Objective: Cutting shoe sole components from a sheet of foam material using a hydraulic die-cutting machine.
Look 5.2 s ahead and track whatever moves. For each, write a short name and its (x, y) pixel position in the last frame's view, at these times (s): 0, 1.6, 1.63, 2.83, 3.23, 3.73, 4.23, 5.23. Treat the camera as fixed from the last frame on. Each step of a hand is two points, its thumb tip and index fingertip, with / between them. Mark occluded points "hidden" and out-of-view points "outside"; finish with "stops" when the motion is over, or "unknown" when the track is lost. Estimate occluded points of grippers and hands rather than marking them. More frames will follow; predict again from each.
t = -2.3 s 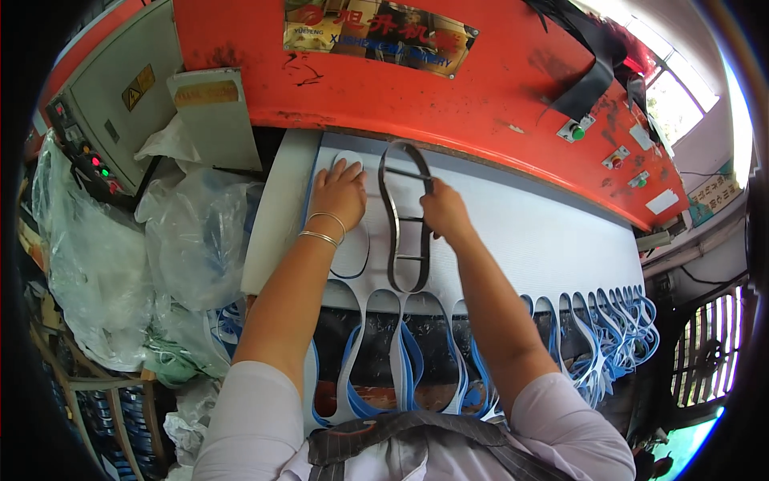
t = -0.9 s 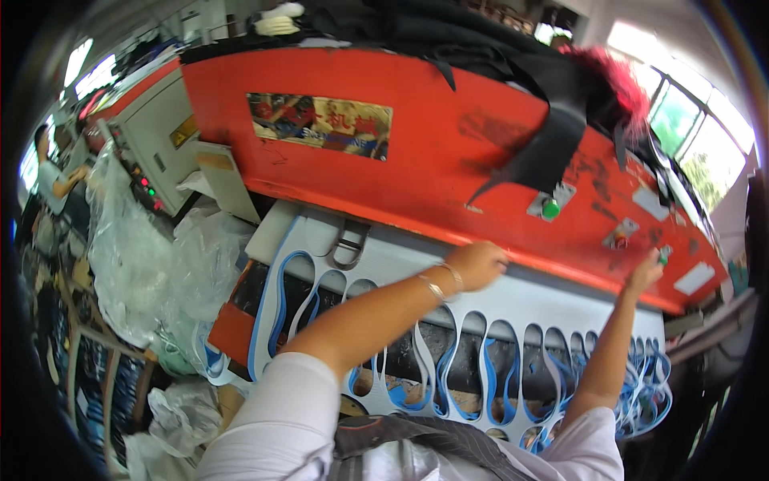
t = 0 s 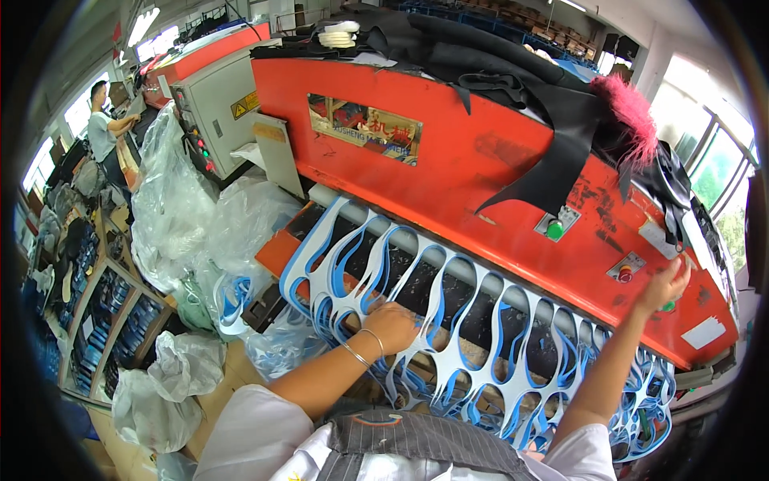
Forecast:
sole-shaped metal cutting die: hidden (380, 201) (379, 202) (417, 168) (413, 220) (403, 204) (425, 205) (425, 205)
white and blue foam sheet: (457, 307) (418, 247) (418, 247) (418, 247) (418, 247) (446, 252) (481, 281) (457, 328)
left hand: (426, 331)/(416, 326) (372, 253)/(365, 245) (373, 254)/(365, 246) (384, 242)/(374, 236) (396, 230)/(407, 222) (383, 243)/(395, 234) (417, 223)/(420, 211) (417, 327)/(400, 326)
right hand: (684, 268)/(696, 269) (379, 259)/(377, 249) (378, 260)/(376, 250) (439, 182)/(443, 174) (436, 214)/(456, 215) (393, 270)/(419, 245) (490, 268)/(526, 230) (651, 272)/(671, 256)

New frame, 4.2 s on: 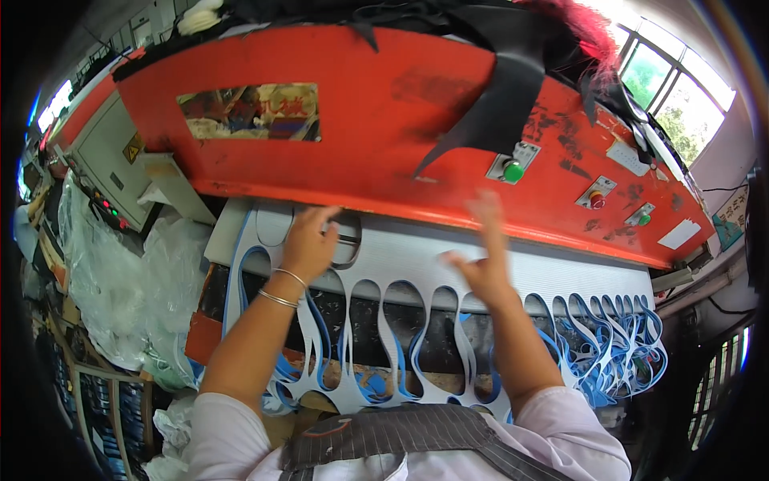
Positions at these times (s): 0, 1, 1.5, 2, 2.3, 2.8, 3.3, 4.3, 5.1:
sole-shaped metal cutting die: (345, 237) (345, 237) (345, 237) (321, 214) (319, 216) (325, 223) (374, 221) (367, 238) hidden
white and blue foam sheet: (433, 277) (423, 332) (395, 278) (381, 256) (381, 256) (381, 256) (381, 256) (433, 272) (453, 323)
left hand: (334, 228)/(334, 211) (380, 344)/(360, 345) (385, 348)/(371, 353) (330, 277)/(323, 263) (335, 281)/(324, 268) (334, 274)/(310, 238) (346, 207)/(345, 195) (347, 205)/(347, 198) (422, 275)/(403, 281)
right hand: (439, 258)/(470, 202) (632, 218)/(651, 197) (379, 244)/(380, 225) (344, 272)/(341, 264) (345, 252)/(338, 247) (327, 220)/(318, 215) (389, 205)/(396, 207) (431, 248)/(467, 205) (575, 272)/(580, 251)

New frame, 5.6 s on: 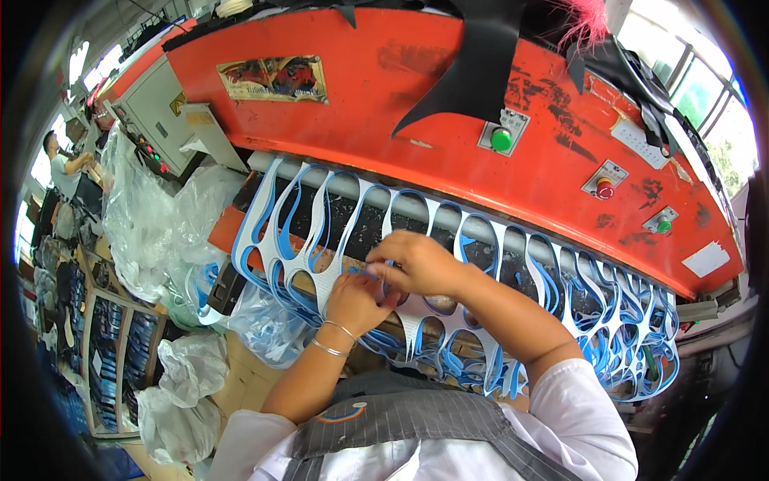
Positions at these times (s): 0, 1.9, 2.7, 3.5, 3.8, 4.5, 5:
sole-shaped metal cutting die: hidden (425, 197) (413, 214) hidden hidden (430, 177) (418, 169)
white and blue foam sheet: (433, 271) (412, 257) (430, 255) (478, 260) (466, 282) (462, 245) (455, 238)
left hand: (398, 298)/(382, 291) (379, 211)/(385, 208) (375, 234)/(387, 218) (519, 159)/(494, 175) (422, 271)/(399, 280) (400, 304)/(381, 305) (390, 209)/(383, 208)
right hand: (377, 276)/(374, 265) (424, 174)/(433, 172) (397, 261)/(420, 229) (666, 212)/(680, 225) (502, 308)/(507, 280) (453, 324)/(447, 300) (403, 215)/(407, 212)

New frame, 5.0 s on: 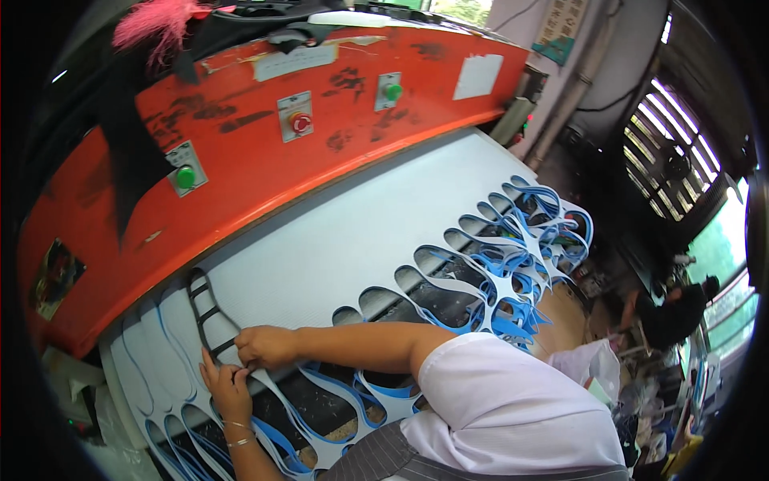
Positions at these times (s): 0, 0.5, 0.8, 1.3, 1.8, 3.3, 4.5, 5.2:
sole-shaped metal cutting die: (216, 321) (229, 332) (232, 333) (269, 300) (260, 308) hidden (256, 317) (246, 322)
white and blue foam sheet: (342, 283) (342, 283) (342, 283) (342, 283) (342, 283) (351, 359) (346, 321) (346, 321)
left hand: (238, 371)/(233, 375) (269, 374)/(253, 376) (268, 366)/(230, 356) (242, 309)/(234, 293) (239, 304)/(234, 284) (364, 414)/(351, 424) (305, 356)/(296, 356) (301, 350)/(294, 349)
right hand: (248, 370)/(248, 364) (238, 332)/(201, 331) (221, 323)/(216, 325) (272, 271)/(276, 266) (306, 360)/(289, 314) (412, 424)/(389, 402) (313, 352)/(308, 348) (301, 331)/(294, 332)

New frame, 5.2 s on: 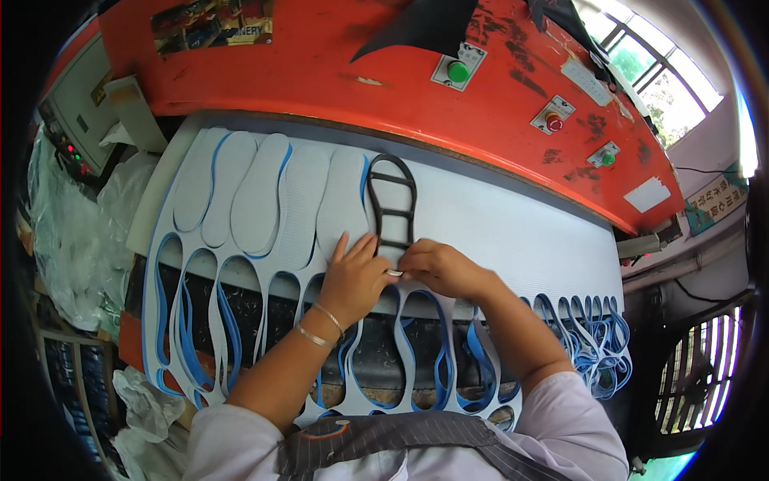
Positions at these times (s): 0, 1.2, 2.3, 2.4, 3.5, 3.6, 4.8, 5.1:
sole-shaped metal cutting die: (393, 214) (436, 227) (487, 276) (487, 276) (487, 276) (487, 276) (445, 225) (513, 176)
white and blue foam sheet: (402, 265) (402, 265) (402, 265) (402, 265) (411, 278) (416, 272) (465, 272) (465, 272)
left hand: (395, 274)/(386, 267) (389, 226)/(402, 208) (487, 196)/(478, 193) (506, 174)/(489, 183) (408, 359)/(372, 374) (408, 358)/(371, 375) (424, 279)/(388, 221) (427, 287)/(399, 236)
right hand: (413, 259)/(406, 254) (435, 206)/(448, 197) (648, 222)/(651, 223) (649, 212)/(658, 219) (488, 343)/(472, 316) (479, 327)/(467, 298) (407, 213)/(395, 204) (501, 151)/(502, 145)

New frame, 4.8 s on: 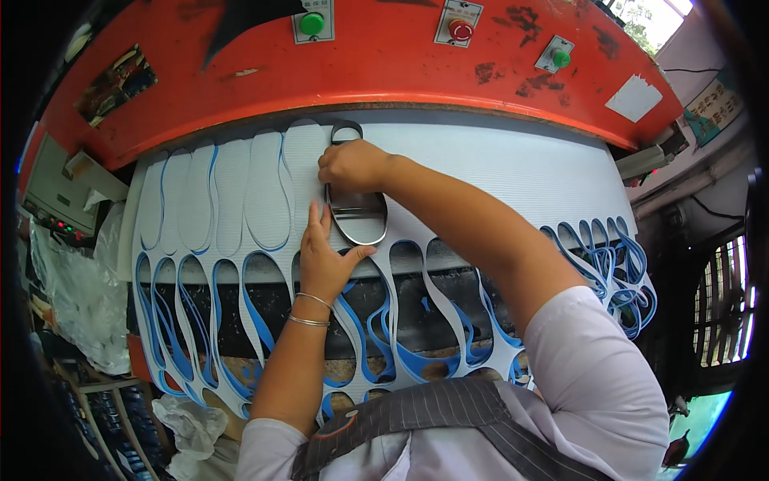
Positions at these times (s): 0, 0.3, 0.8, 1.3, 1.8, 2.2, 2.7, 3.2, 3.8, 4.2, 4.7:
sole-shaped metal cutting die: (353, 189) (387, 108) (420, 181) (397, 179) (417, 217) (417, 217) (417, 217) (417, 217) (377, 158) (401, 150) (415, 167)
white and blue foam sheet: (384, 234) (384, 234) (384, 234) (386, 238) (399, 244) (427, 288) (417, 306) (416, 263) (519, 182) stops
left hand: (373, 250)/(316, 202) (378, 257)/(336, 213) (366, 168)/(366, 158) unknown
right hand: (346, 186)/(331, 182) (397, 88)/(397, 82) (433, 162)/(445, 147) (410, 252)/(415, 202) (424, 218)/(442, 157) (615, 91)/(637, 94) (461, 367)/(471, 324) (453, 372)/(466, 331) (375, 227)/(377, 220) (391, 219)/(388, 216) (375, 180)/(367, 179)

